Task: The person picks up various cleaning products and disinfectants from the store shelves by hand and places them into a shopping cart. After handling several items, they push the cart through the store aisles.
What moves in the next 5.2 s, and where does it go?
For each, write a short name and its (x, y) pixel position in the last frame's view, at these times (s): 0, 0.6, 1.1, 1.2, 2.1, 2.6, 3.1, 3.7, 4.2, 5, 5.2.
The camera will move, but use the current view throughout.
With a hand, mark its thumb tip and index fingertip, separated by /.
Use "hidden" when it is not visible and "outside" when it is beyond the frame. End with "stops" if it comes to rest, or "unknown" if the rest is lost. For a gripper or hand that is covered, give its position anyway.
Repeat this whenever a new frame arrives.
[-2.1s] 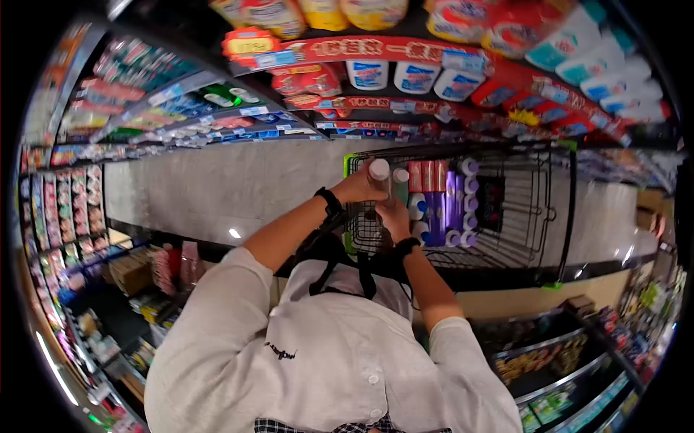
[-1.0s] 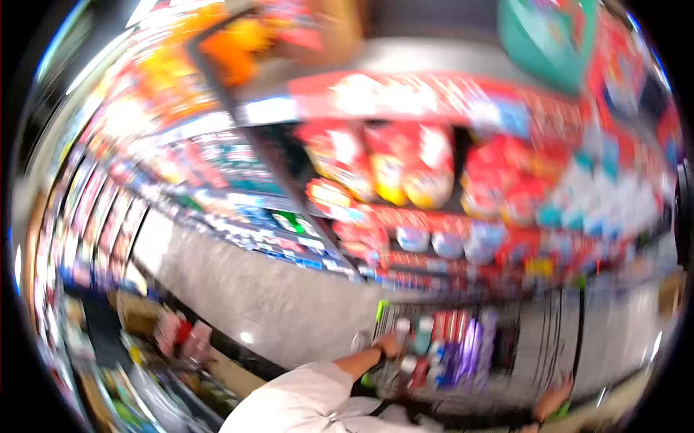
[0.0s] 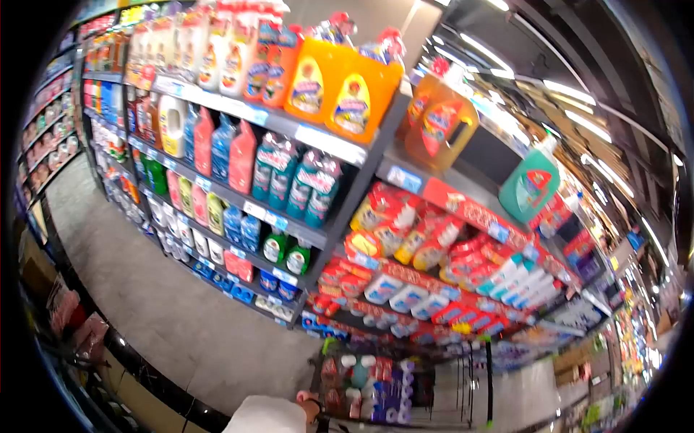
black wire shopping cart: (403, 390) (376, 384) (341, 382) (335, 380) (305, 379) stops
amber disinfectant bottle with white cap: (345, 369) (345, 369) (345, 369) (345, 369) (345, 369) (345, 369) (345, 369) (345, 369) (345, 369) (345, 369) (246, 348)
wide orange floor cleaner bottle: (361, 97) hidden hidden hidden (363, 90) (371, 97) (326, 75) (225, 323) (220, 365) (232, 369) (232, 367)
left hand: (310, 399)/(310, 392) (268, 395)/(269, 388) (238, 375)/(236, 370) (240, 360)/(240, 356) (302, 87)/(319, 78) (338, 95)/(348, 83) (314, 88)/(320, 57) (215, 328)/(235, 318) (232, 360)/(229, 364) (236, 360)/(236, 356) (253, 352)/(243, 337)
right hand: outside (461, 430)/(473, 424) (433, 427)/(449, 422) (429, 428)/(446, 424) (369, 69)/(396, 53) (375, 62)/(423, 67) (309, 53)/(354, 28) (212, 330)/(234, 319) (219, 366)/(236, 363) (226, 373)/(238, 371) (225, 372)/(242, 370)

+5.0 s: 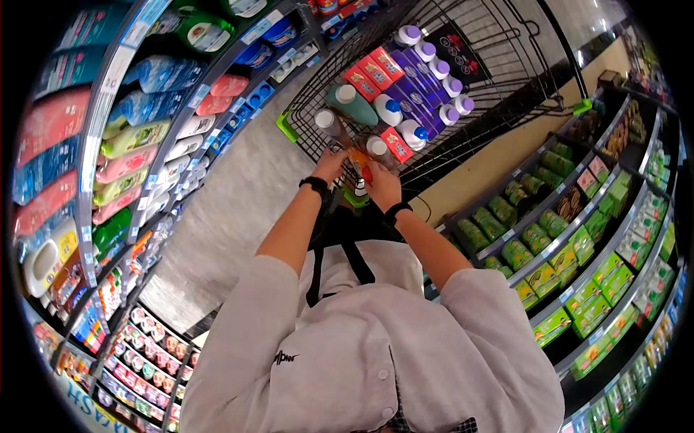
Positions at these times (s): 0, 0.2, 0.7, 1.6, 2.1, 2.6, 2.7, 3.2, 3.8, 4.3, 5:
black wire shopping cart: (428, 92) (428, 92) (428, 92) (428, 92) (428, 92) (428, 92) (428, 92) (428, 92) (428, 92) (428, 92) (427, 76)
wide orange floor cleaner bottle: hidden hidden hidden hidden hidden hidden hidden (335, 179) (328, 144) (329, 146) (329, 119)
left hand: (350, 153)/(344, 147) (348, 123)/(320, 123) (349, 122)/(321, 120) unknown

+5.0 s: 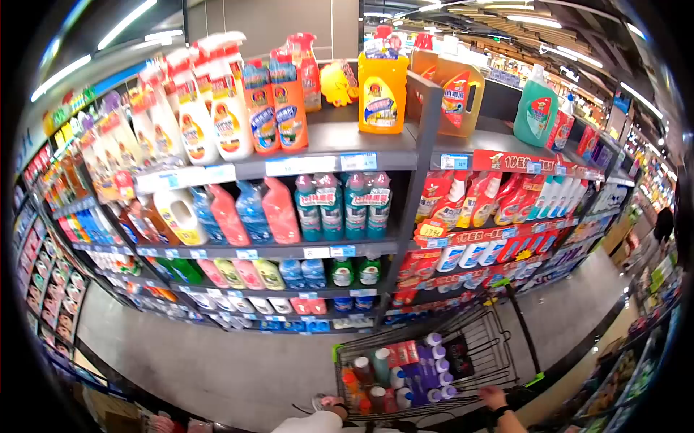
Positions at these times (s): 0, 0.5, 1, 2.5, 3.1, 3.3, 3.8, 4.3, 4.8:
black wire shopping cart: (428, 363) (413, 373) (362, 385) (338, 372) stops
slim coral cleaner bottle with red cap: (290, 103) (290, 103) (290, 103) (295, 98) (296, 367) (309, 403) (346, 407) (377, 400) (385, 404)
left hand: (343, 406)/(345, 397) (321, 411)/(319, 400) (291, 409)/(290, 402) (282, 148)/(282, 123) (286, 383)/(298, 357) (298, 414)/(311, 394) (334, 414)/(343, 398) (375, 405)/(372, 388) (384, 408)/(376, 392)
right hand: (481, 390)/(480, 389) (481, 415)/(478, 417) (451, 402)/(454, 401) (285, 119)/(303, 106) (325, 396)/(328, 381) outside outside (373, 404)/(373, 389) (386, 404)/(380, 391)

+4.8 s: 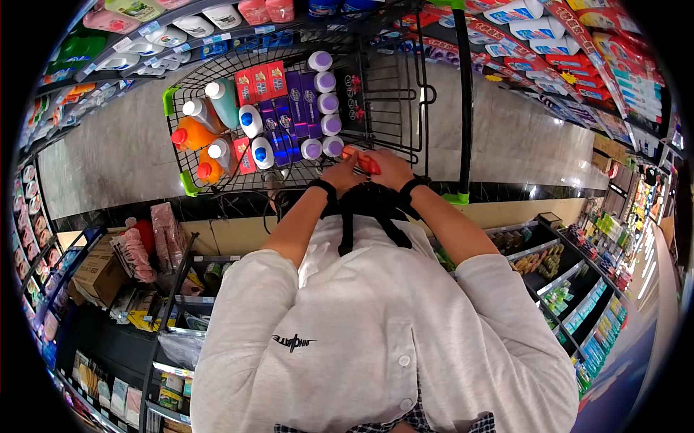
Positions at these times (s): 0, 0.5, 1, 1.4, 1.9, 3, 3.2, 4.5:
black wire shopping cart: (314, 114) (314, 114) (314, 114) (314, 114) (307, 112) (280, 103) stops
slim coral cleaner bottle with red cap: (361, 161) (359, 161) (356, 161) (336, 160) stops
left hand: (365, 175)/(354, 146) (319, 179)/(316, 163) (188, 359)/(184, 355) (184, 287)/(181, 284) (219, 192)/(217, 186) (54, 232)/(54, 221) unknown
right hand: (372, 174)/(365, 151) (377, 172)/(367, 156) (366, 166)/(363, 154) (381, 152)/(383, 143) (442, 177)/(448, 173) (387, 345)/(394, 325) unknown

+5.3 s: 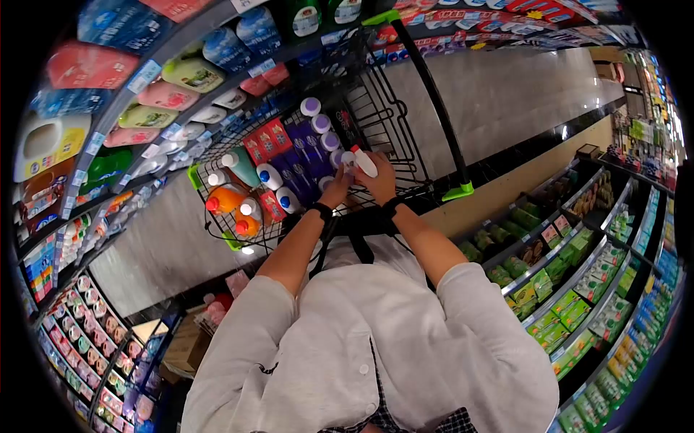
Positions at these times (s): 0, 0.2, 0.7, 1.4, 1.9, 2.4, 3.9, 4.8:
white Super Clean spray bottle: (357, 162) (367, 163) (372, 160) (365, 162) stops
white Super Clean spray bottle: hidden hidden hidden hidden hidden (173, 201) (350, 136) (350, 136)
left hand: (352, 178)/(342, 162) (356, 161)/(355, 152) (358, 163)/(367, 166) unknown
right hand: (354, 166)/(363, 152) (367, 164)/(376, 151) (416, 176)/(418, 160) unknown

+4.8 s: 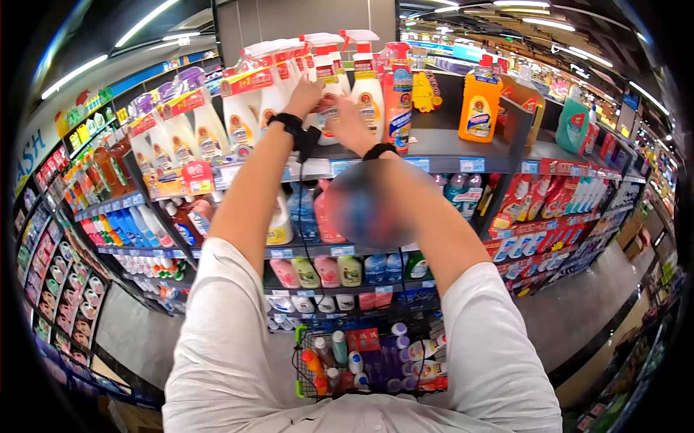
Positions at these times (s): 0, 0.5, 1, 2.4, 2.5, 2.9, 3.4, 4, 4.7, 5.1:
white Super Clean spray bottle: (329, 95) (334, 92) (355, 184) (420, 329) stops
twin pack of white spray bottles: (254, 108) (254, 108) (254, 108) (254, 108) (254, 108) (254, 108) (259, 105) (263, 174) (417, 373) (430, 368)
left hand: (324, 80)/(312, 72) (338, 92)/(317, 82) (356, 161)/(356, 132) (402, 321)/(400, 315) (372, 300)/(374, 297) (240, 158)/(237, 140) (247, 127)/(227, 109) (231, 168)/(225, 145) (402, 367)/(410, 355) (416, 361)/(425, 350)
right hand: (327, 116)/(330, 95) (328, 110)/(337, 89) (370, 151)/(372, 124) (424, 327)/(419, 328) (423, 304)/(417, 304) (317, 160)/(315, 144) (264, 105)/(285, 90) (269, 157)/(278, 106) (422, 385)/(430, 374) (437, 381)/(445, 372)

